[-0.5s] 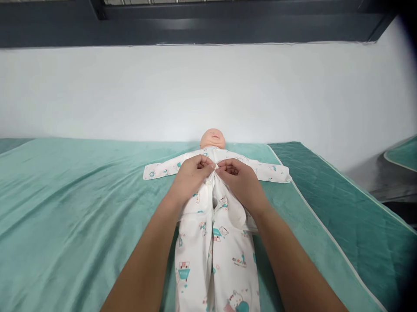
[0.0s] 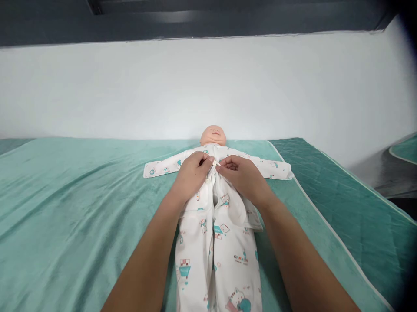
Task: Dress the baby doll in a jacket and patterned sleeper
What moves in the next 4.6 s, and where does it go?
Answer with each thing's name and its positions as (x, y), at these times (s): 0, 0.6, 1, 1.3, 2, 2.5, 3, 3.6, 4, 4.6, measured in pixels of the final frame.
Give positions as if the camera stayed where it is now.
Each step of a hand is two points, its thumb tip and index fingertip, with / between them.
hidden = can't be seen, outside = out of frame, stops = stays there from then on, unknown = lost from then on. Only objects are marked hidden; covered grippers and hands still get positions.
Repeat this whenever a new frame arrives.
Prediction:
left hand: (213, 158)/(211, 167) (214, 157)/(212, 166) (218, 160)/(212, 165) (217, 159)/(213, 166) (217, 161)/(215, 169) (213, 164)/(214, 169) (213, 163)/(214, 161) (215, 177)/(209, 181) (216, 184)/(209, 186) (218, 181)/(213, 183)
right hand: (218, 167)/(220, 171) (222, 162)/(218, 163) (222, 162)/(219, 162) (221, 162)/(218, 161) (215, 169)/(217, 164) (215, 172)/(217, 164) (218, 165)/(217, 164) (215, 194)/(223, 195) (221, 187)/(225, 196) (220, 176)/(220, 185)

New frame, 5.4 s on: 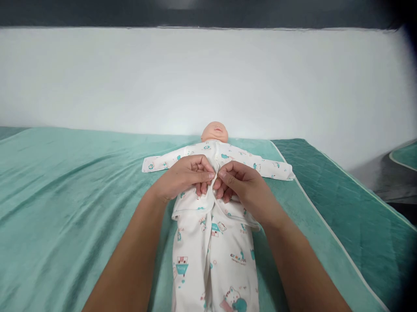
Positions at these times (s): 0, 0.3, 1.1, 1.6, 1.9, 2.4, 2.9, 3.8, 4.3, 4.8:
left hand: (217, 175)/(212, 177) (218, 175)/(213, 180) (212, 180)/(214, 178) (214, 179)/(214, 177) (211, 180)/(213, 177) (211, 182)/(211, 177) (213, 188)/(211, 180) (218, 177)/(215, 182) (216, 157)/(222, 144) (215, 158)/(220, 143)
right hand: (220, 170)/(221, 182) (220, 169)/(222, 180) (220, 170)/(221, 180) (220, 171)/(221, 179) (217, 173)/(218, 177) (215, 177)/(215, 173) (213, 178)/(214, 177) (221, 169)/(224, 151) (219, 170)/(215, 153) (219, 157)/(218, 146)

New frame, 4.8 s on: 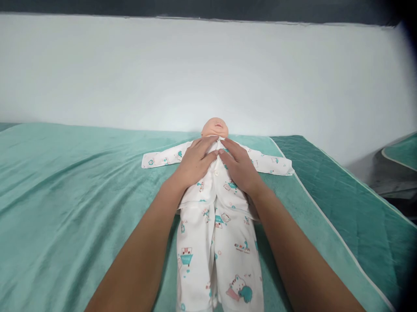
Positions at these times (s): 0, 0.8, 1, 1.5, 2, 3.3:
left hand: (216, 152)/(222, 137) (216, 149)/(221, 140) (209, 144)/(212, 138) (168, 173)/(165, 157) (148, 170)/(145, 160) (141, 175)/(146, 168)
right hand: (221, 151)/(218, 140) (219, 158)/(218, 140) (225, 149)/(223, 139) (261, 166)/(261, 155) (284, 171)/(287, 165) (265, 229)/(247, 204)

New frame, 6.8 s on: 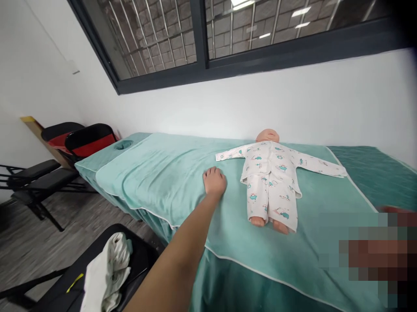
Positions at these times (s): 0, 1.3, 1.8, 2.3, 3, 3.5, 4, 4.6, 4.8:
crumpled cream baby garment: (108, 273) hidden outside (396, 207) (353, 178) stops

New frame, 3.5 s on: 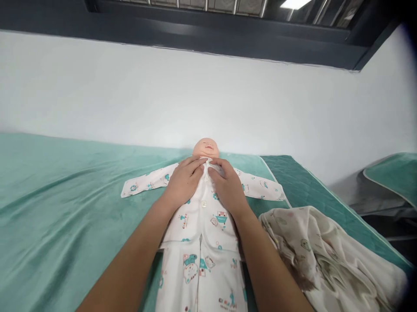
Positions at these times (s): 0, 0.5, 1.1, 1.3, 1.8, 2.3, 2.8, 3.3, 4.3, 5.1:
left hand: (201, 165)/(209, 159) (202, 166)/(210, 159) (203, 168)/(212, 163) (204, 170)/(213, 165) (205, 168)/(211, 166) (207, 172)/(207, 176) (206, 183)/(207, 183) (202, 183)/(205, 183) (207, 181)/(207, 173) (205, 205)/(205, 205)
right hand: (213, 169)/(210, 163) (212, 169)/(208, 163) (210, 170)/(209, 159) (210, 169)/(208, 161) (218, 168)/(212, 164) (214, 171)/(206, 164) (209, 167)/(205, 177) (205, 180)/(205, 185) (208, 179)/(205, 181) (219, 173)/(215, 176)

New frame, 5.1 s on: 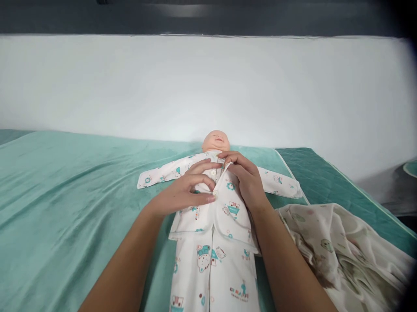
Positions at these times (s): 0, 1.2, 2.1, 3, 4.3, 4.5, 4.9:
white patterned baby jacket: (218, 191) (217, 183) (181, 192) (175, 197) (175, 199) (174, 199) (178, 195)
baby doll in patterned sleeper: (214, 215) (214, 215) (214, 215) (214, 215) (217, 217) (217, 217) (226, 212)
left hand: (216, 197)/(216, 197) (176, 155)/(176, 157) (188, 164)/(196, 157) (173, 163)/(181, 158) (168, 164)/(172, 160) (167, 163)/(173, 156) (165, 167)/(174, 161)
right hand: (231, 165)/(227, 168) (267, 168)/(258, 166) (245, 171)/(239, 162) (248, 158)/(240, 157) (182, 173)/(179, 172) (180, 173)/(176, 170) (191, 159)/(185, 160)

